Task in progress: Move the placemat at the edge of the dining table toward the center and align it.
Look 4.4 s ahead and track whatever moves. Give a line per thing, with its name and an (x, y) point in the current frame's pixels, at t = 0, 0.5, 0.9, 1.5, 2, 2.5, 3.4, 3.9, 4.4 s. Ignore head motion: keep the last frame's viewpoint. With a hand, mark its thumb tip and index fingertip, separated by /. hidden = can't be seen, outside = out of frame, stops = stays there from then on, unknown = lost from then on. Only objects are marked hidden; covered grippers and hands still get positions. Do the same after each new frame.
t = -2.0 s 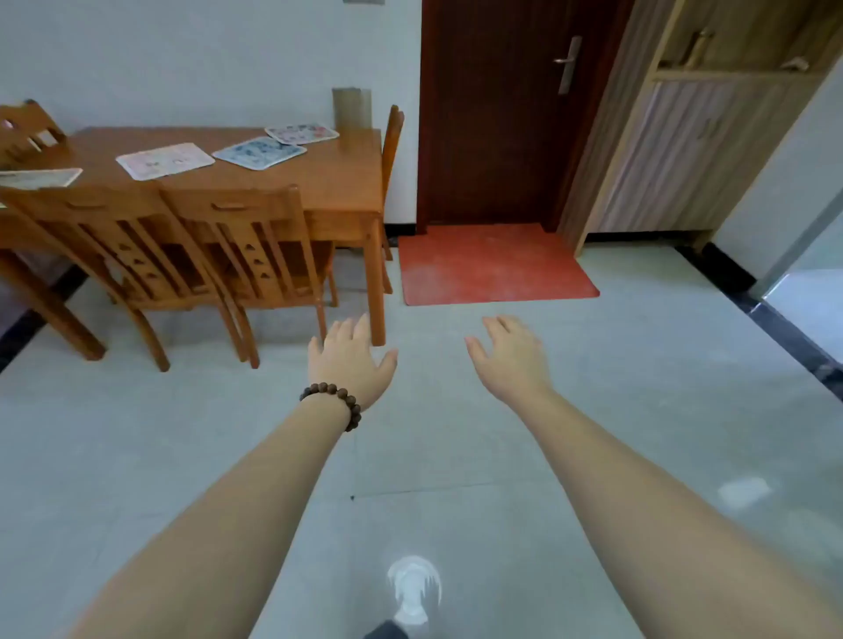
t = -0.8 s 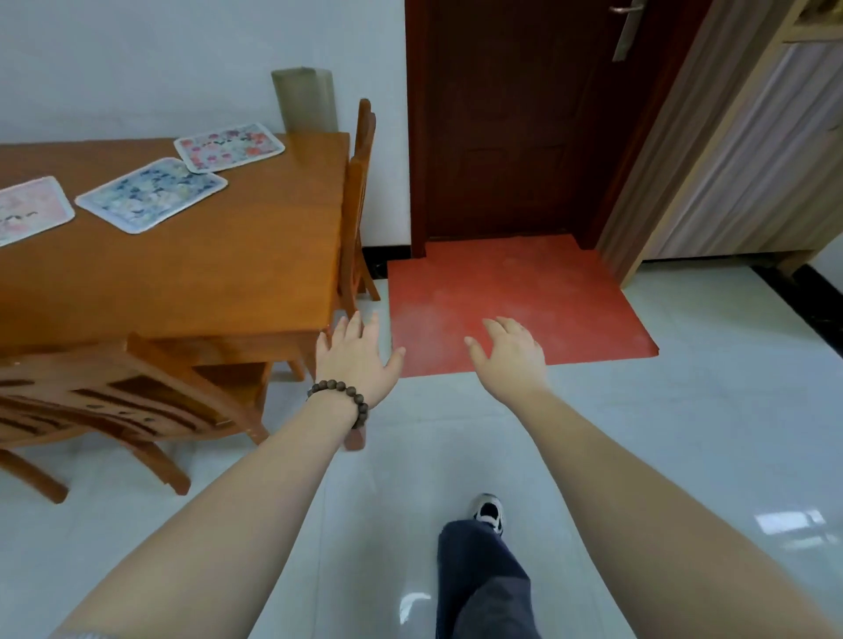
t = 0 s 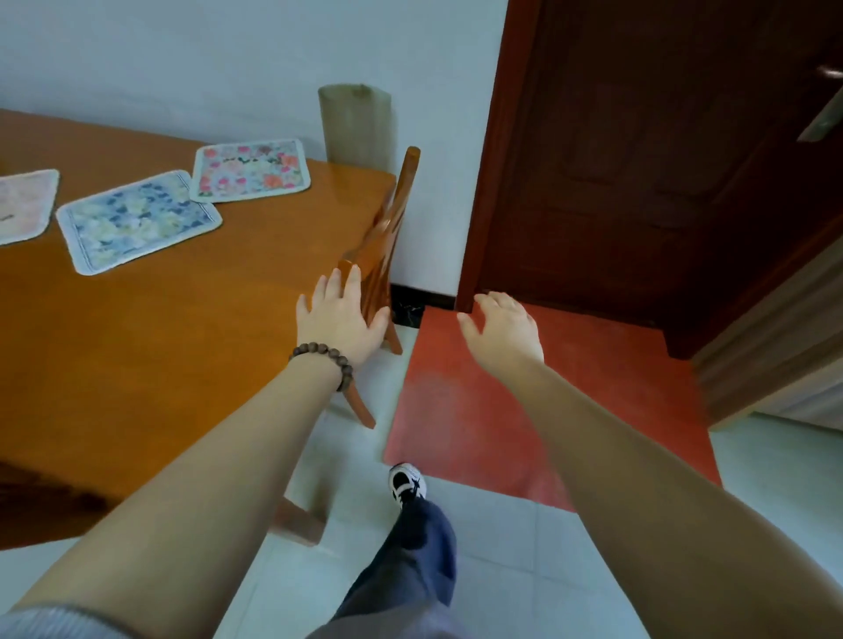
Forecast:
light blue placemat with pink roses: (250, 170) (250, 170) (250, 170) (250, 170) (256, 169) (261, 184) (273, 220) (287, 251) (289, 245)
left hand: (384, 303)/(351, 263) (323, 172)/(288, 154) (280, 171)/(243, 163) (275, 170)/(238, 173) (273, 170)/(236, 171) (230, 179)/(187, 186) (253, 220)/(211, 236) (272, 257)/(223, 274) (309, 228)/(260, 266)
right hand: (464, 312)/(479, 294) (383, 164)/(391, 158) (331, 147)/(331, 141) (301, 152)/(294, 152) (266, 151)/(261, 140) (258, 155)/(259, 143) (272, 185)/(261, 173) (287, 215)/(275, 201) (281, 215)/(257, 199)

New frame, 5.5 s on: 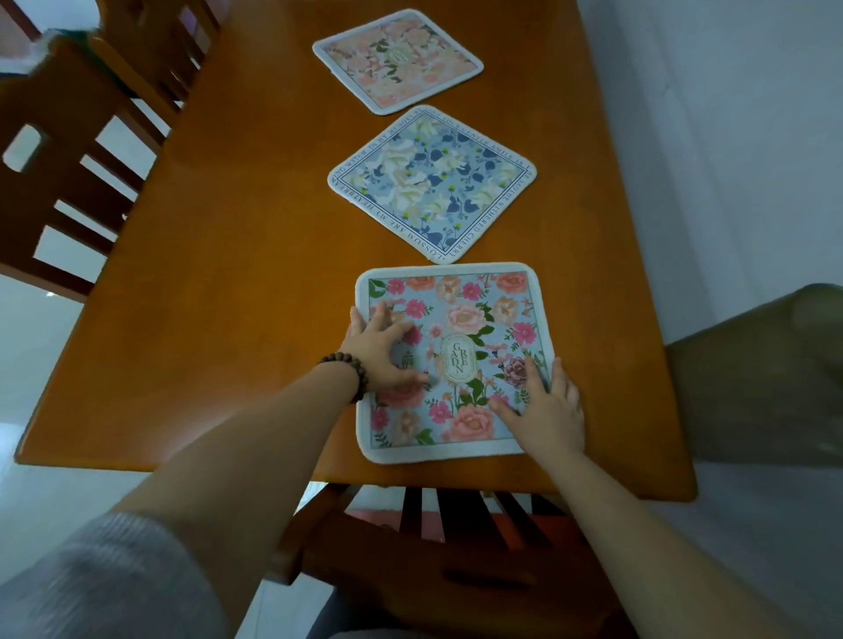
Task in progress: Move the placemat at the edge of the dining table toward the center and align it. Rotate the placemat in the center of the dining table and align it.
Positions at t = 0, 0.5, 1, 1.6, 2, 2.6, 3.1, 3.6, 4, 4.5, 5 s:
light blue placemat with pink roses: (456, 358) (455, 359) (458, 372) (462, 383) (464, 377) (465, 378) (463, 380) (464, 384) (460, 371) stops
left hand: (430, 376)/(411, 317) (403, 485)/(383, 371) (400, 481)/(381, 373) (407, 490)/(384, 387) (404, 485)/(385, 380) (424, 435)/(381, 344) (440, 336)/(395, 273) (432, 339)/(386, 280) (404, 329)/(365, 284) (276, 390)/(224, 362) (62, 468)/(1, 445)
right hand: (488, 396)/(531, 355) (492, 411)/(532, 358) (503, 493)/(545, 387) (501, 494)/(546, 398) (502, 493)/(551, 392) (507, 416)/(560, 348) (503, 317)/(531, 277) (502, 317)/(529, 281) (520, 323)/(541, 290) (378, 352)/(393, 327) (139, 425)/(161, 380)

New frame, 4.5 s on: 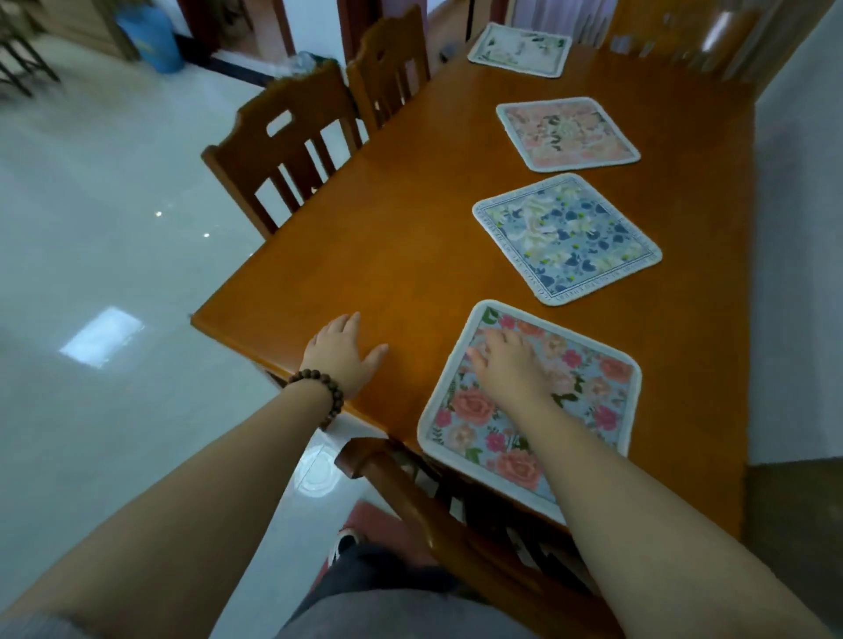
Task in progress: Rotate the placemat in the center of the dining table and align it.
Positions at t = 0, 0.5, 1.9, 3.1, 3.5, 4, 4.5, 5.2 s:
blue placemat with white flowers and lettered border: (565, 236) (565, 236) (565, 236) (565, 236) (565, 236) (553, 237) (555, 264) (458, 237)
left hand: (386, 340)/(356, 306) (228, 333)/(199, 303) (304, 140)/(332, 112) (382, 121)/(420, 115) (422, 143)/(461, 135) (528, 190)/(568, 176) (558, 206)/(593, 196) (461, 186)/(500, 179)
right hand: (472, 344)/(488, 332) (284, 326)/(307, 303) (315, 173)/(344, 185) (366, 148)/(376, 169) (408, 168)/(423, 188) (518, 225)/(545, 249) (553, 255)/(581, 285) (450, 226)/(469, 259)

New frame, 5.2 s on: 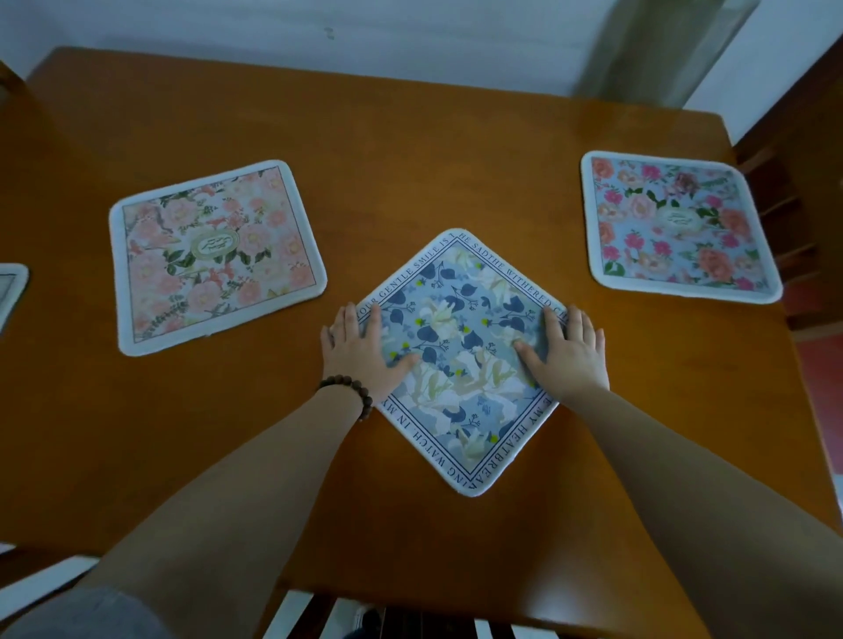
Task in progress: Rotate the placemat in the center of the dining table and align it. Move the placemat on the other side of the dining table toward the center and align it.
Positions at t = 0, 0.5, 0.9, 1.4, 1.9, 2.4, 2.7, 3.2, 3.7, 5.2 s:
blue placemat with white flowers and lettered border: (461, 353) (469, 429) (486, 439) (471, 415) (473, 422) (475, 426) (474, 431) (475, 429) (476, 432) (543, 432)
left hand: (417, 351)/(374, 303) (400, 466)/(365, 399) (414, 534)/(374, 454) (410, 561)/(365, 476) (406, 612)/(375, 478) (396, 613)/(342, 487) (397, 612)/(345, 502) (397, 616)/(345, 499) (412, 587)/(346, 484) outside
right hand: (517, 339)/(550, 306) (529, 449)/(570, 402) (517, 544)/(582, 503) (518, 499)/(572, 442) (507, 603)/(571, 514) (516, 629)/(615, 541) (521, 631)/(614, 551) (522, 632)/(617, 551) (549, 596)/(619, 536) (27, 552)/(100, 478)

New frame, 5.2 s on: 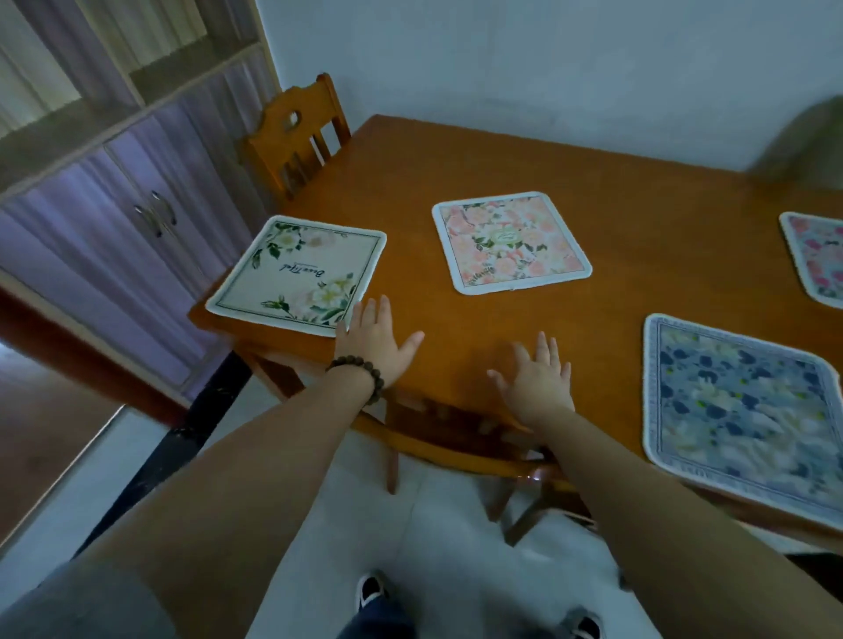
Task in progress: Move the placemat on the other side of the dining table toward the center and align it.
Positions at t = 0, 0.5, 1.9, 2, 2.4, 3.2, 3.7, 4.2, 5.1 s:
pale pink floral placemat: (510, 241) (510, 241) (503, 248) (503, 248) (500, 269) (482, 331) (482, 332) (483, 314) (480, 315)
left hand: (419, 330)/(381, 293) (426, 323)/(401, 287) (480, 222)/(454, 194) (480, 224)/(455, 198) (473, 244)/(447, 219) (442, 313)/(417, 277) (437, 337)/(402, 299) (431, 340)/(401, 301) (438, 344)/(407, 301)
right hand: (490, 366)/(514, 340) (505, 362)/(534, 344) (542, 247)/(573, 238) (542, 246)/(572, 238) (542, 270)/(566, 262) (520, 339)/(572, 333) (506, 346)/(553, 334) (513, 323)/(546, 293) (487, 362)/(537, 343)

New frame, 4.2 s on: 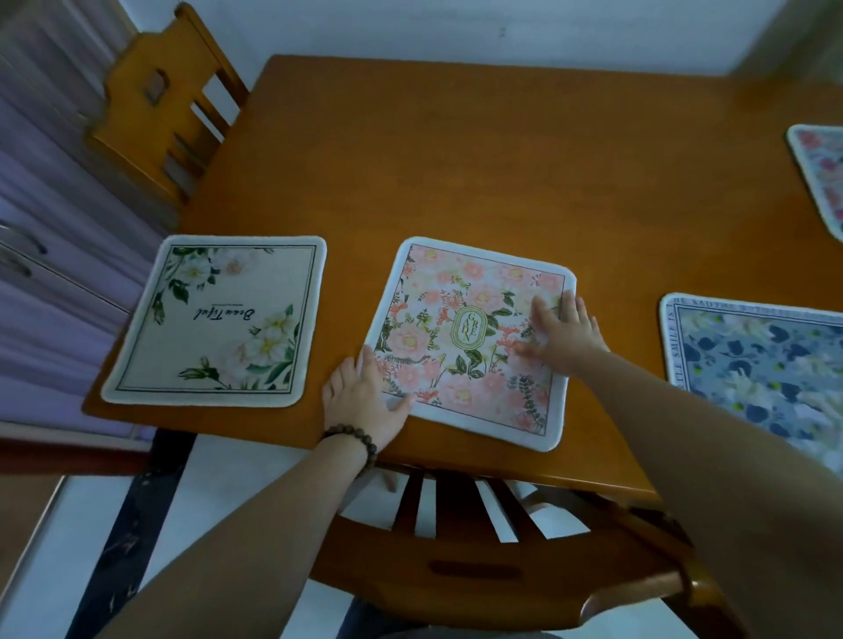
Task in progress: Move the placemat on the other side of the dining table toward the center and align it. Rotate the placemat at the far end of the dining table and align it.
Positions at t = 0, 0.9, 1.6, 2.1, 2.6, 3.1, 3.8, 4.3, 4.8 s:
pale pink floral placemat: (469, 333) (465, 338) (457, 364) (455, 364) (460, 361) stops
left hand: (413, 389)/(364, 342) (423, 393)/(371, 336) (407, 468)/(366, 366) (402, 469)/(366, 366) (406, 466)/(373, 366) (414, 433)/(375, 365) (352, 391)/(305, 347) (202, 434)/(139, 406) (115, 398)/(74, 356)
right hand: (509, 343)/(541, 292) (489, 409)/(542, 364) (477, 466)/(541, 387) (479, 468)/(533, 391) (488, 465)/(541, 391) (480, 428)/(536, 377) (457, 379)/(483, 331) (309, 392)/(332, 337) (190, 405)/(247, 343)

